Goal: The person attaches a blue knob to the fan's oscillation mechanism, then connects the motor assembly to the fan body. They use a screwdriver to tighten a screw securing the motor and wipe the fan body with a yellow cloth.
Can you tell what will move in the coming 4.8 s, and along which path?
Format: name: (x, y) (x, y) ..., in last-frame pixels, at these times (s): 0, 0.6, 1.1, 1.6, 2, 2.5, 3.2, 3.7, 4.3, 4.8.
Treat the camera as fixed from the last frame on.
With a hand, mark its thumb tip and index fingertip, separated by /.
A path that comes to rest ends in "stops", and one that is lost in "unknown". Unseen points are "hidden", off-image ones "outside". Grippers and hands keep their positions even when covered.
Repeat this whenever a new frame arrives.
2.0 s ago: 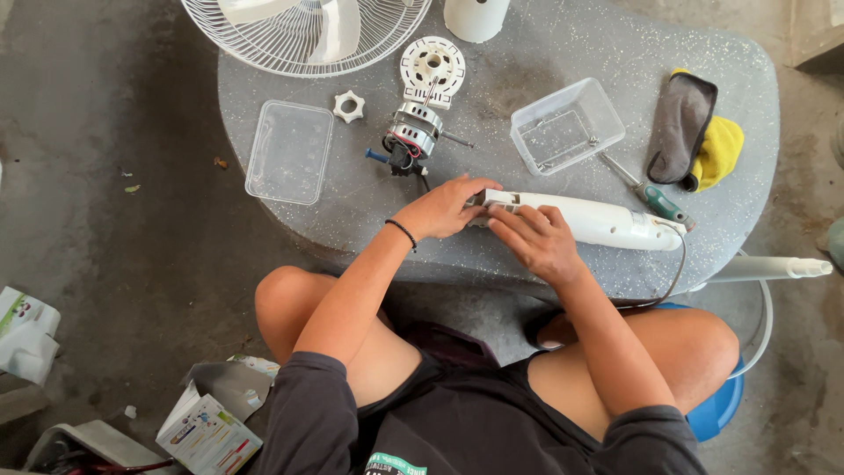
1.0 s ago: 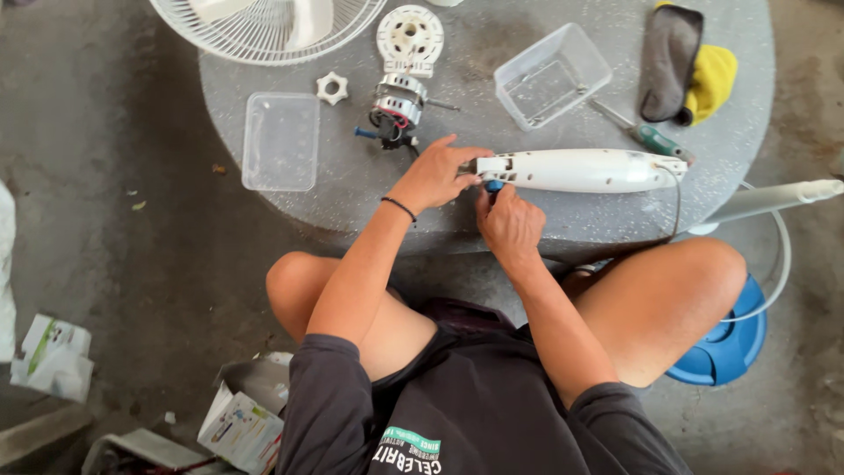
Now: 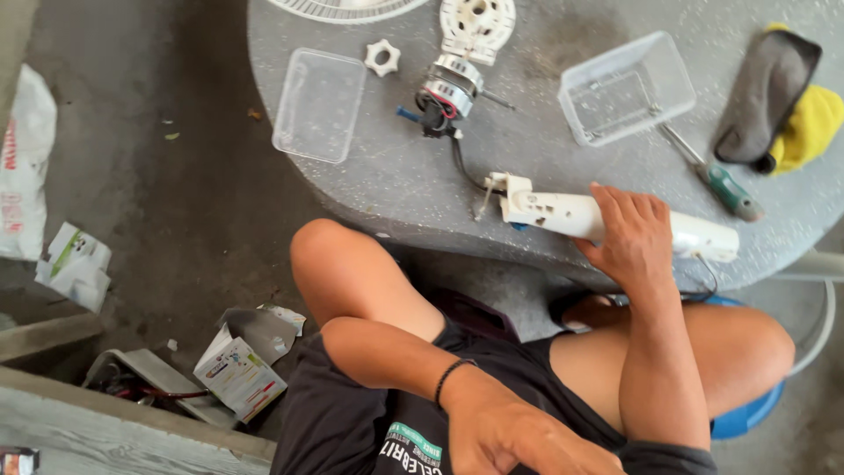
white fan body column: (607, 220) (614, 221) (610, 223) (609, 215) (606, 214) (619, 201) (624, 197) (627, 192) (631, 185) (633, 180)
round blue knob: (520, 226) (529, 226) (521, 226) (519, 219) (536, 219) (548, 202) (562, 188) (564, 182) (575, 161) (581, 169)
left hand: outside outside (425, 188)/(434, 180) (468, 216)/(487, 178) (484, 212)/(501, 168) (482, 191)/(499, 145) (481, 193)/(489, 180) (431, 151)/(407, 102) (474, 119)/(418, 76) (470, 134)/(431, 81)
right hand: (580, 237)/(594, 188) (585, 239)/(603, 188) (595, 246)/(607, 197) (592, 232)/(607, 186) (601, 232)/(611, 189) (619, 228)/(611, 177) (617, 215)/(615, 172) (614, 214)/(620, 162) (615, 206)/(634, 156) (618, 194)/(648, 157)

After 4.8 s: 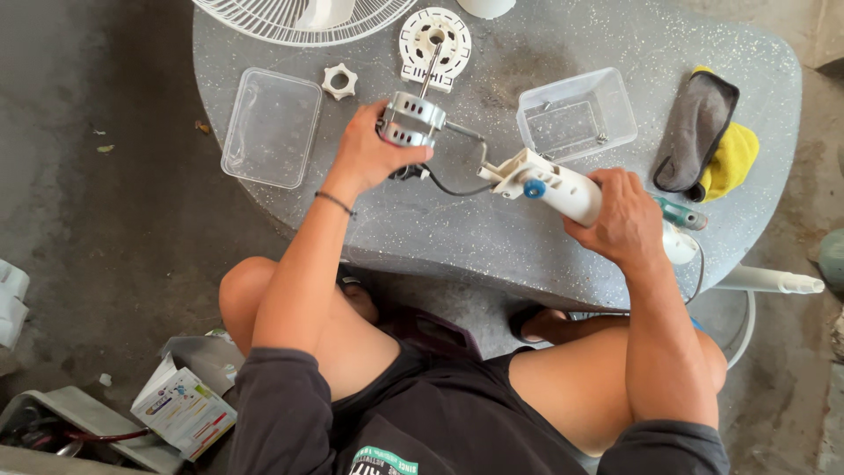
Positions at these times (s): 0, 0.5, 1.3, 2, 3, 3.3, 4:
silver fan motor: (410, 125) (387, 155) (378, 149) (399, 158) (400, 158) (399, 158) (411, 164)
round blue knob: (534, 189) (540, 206) (509, 201) hidden hidden hidden hidden
left hand: (430, 155)/(392, 103) (414, 186)/(373, 115) (402, 168)/(379, 132) (431, 179)/(379, 130) (429, 180)/(378, 124) (427, 182)/(379, 124) (437, 192)/(389, 126)
right hand: (568, 212)/(593, 178) (573, 202)/(604, 175) (551, 213)/(583, 184) (531, 204)/(566, 173) (527, 212)/(555, 178) stops

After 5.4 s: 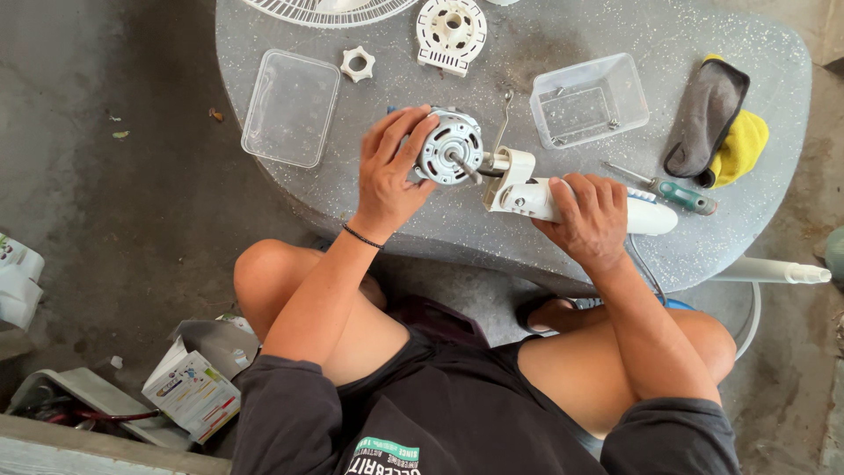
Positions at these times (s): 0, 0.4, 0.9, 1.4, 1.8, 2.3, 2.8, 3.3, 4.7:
white fan body column: (580, 206) (584, 204) (582, 203) (579, 208) (586, 200) (598, 217) (601, 212) (593, 208) (614, 259)
silver fan motor: (446, 146) (443, 145) (431, 148) (432, 142) (435, 137) (455, 168) (449, 171) (445, 174) (439, 174)
left hand: (441, 169)/(433, 120) (454, 163)/(422, 164) (430, 158)/(408, 109) (437, 180)/(415, 100) (413, 178)/(416, 103) (447, 215)/(422, 114) (448, 172)/(442, 161) (442, 162)/(443, 183) (426, 225)/(439, 157)
right hand: (533, 205)/(555, 179) (529, 206)/(552, 188) (526, 208)/(546, 189) (525, 212)/(539, 179) (529, 200)/(552, 175) (539, 214)/(570, 183) (539, 210)/(556, 175) (535, 219)/(543, 179) (486, 176)/(476, 159)

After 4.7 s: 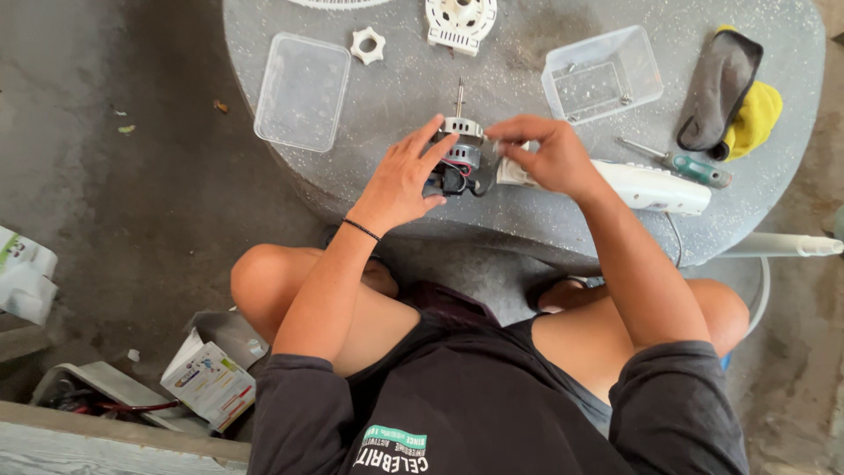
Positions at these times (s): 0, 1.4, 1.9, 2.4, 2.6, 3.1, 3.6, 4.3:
silver fan motor: (456, 149) (467, 204) stops
left hand: (443, 203)/(455, 133) (455, 182)/(457, 155) (433, 135)/(428, 123) (446, 170)/(443, 157) (450, 152)/(447, 138) (468, 133)/(463, 118) (571, 276)/(582, 251) (499, 173)/(511, 155)
right hand: (503, 150)/(492, 133) (576, 158)/(562, 144) (665, 164)/(664, 149) (644, 163)/(638, 152) (591, 145)/(582, 136) (568, 142)/(576, 140) (609, 272)/(601, 248) (695, 196)/(701, 176)

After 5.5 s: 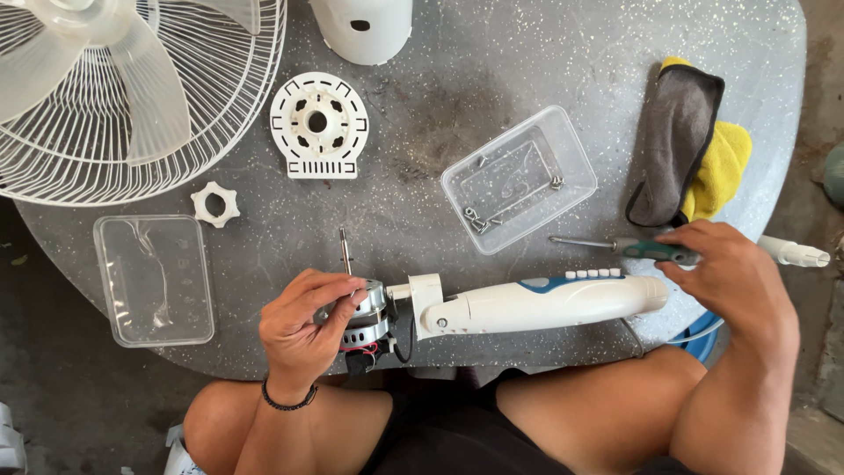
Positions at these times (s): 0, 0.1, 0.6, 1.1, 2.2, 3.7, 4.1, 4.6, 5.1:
green-handled screwdriver: (633, 248) (639, 258) (619, 381) outside outside (657, 210) (632, 229) (582, 207) (598, 219)
small metal screw: (355, 293) (359, 289) (397, 302) (429, 329) (410, 377) hidden hidden hidden hidden
left hand: (360, 292)/(354, 282) (360, 293)/(356, 283) (377, 313)/(379, 298) (413, 337)/(423, 320) (407, 359)/(377, 344) (499, 177)/(493, 183) (410, 198)/(404, 161) (394, 230)/(402, 196) (347, 252)/(343, 219)
right hand: (661, 265)/(661, 237) (669, 269)/(672, 238) (645, 306)/(660, 283) (588, 394)/(607, 383) (635, 368)/(653, 355) (683, 261)/(708, 249) (647, 280)/(671, 253) (604, 264)/(625, 231) (639, 267)/(650, 241)

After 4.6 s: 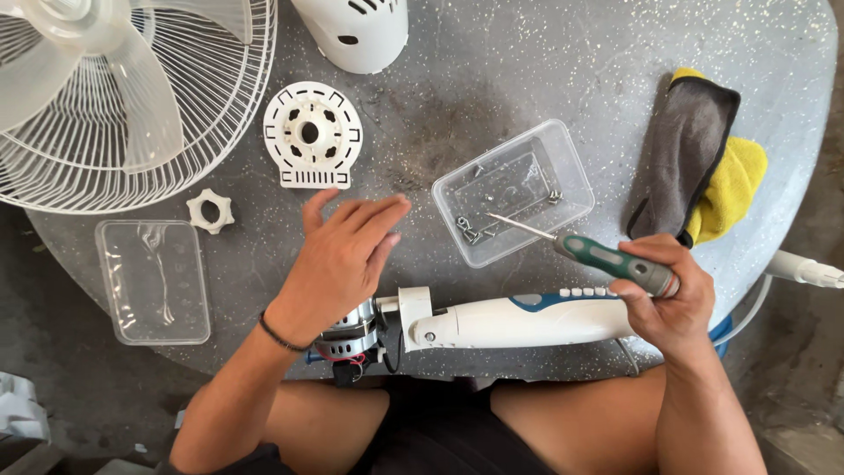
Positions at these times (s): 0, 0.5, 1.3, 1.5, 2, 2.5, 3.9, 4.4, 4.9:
green-handled screwdriver: (587, 251) (608, 264) (599, 251) (596, 252) (597, 264) (581, 335) (546, 436) (534, 435) (516, 404)
small metal screw: hidden hidden (499, 210) (499, 210) (485, 222) (443, 320) (450, 406) (436, 400) (426, 375)
left hand: (392, 241)/(402, 207) (343, 262)/(340, 231) (356, 265)/(351, 235) (357, 266)/(352, 239) (365, 273)/(357, 245) (445, 334)/(443, 310) (430, 421)/(441, 405) (420, 414)/(429, 399) (414, 418)/(422, 400)
right hand: (609, 286)/(635, 251) (644, 295)/(660, 264) (614, 287)/(646, 256) (609, 290)/(642, 257) (626, 311)/(651, 263) (648, 390)/(643, 328) (587, 467)/(600, 452) (573, 466)/(588, 447) (541, 434)/(533, 403)

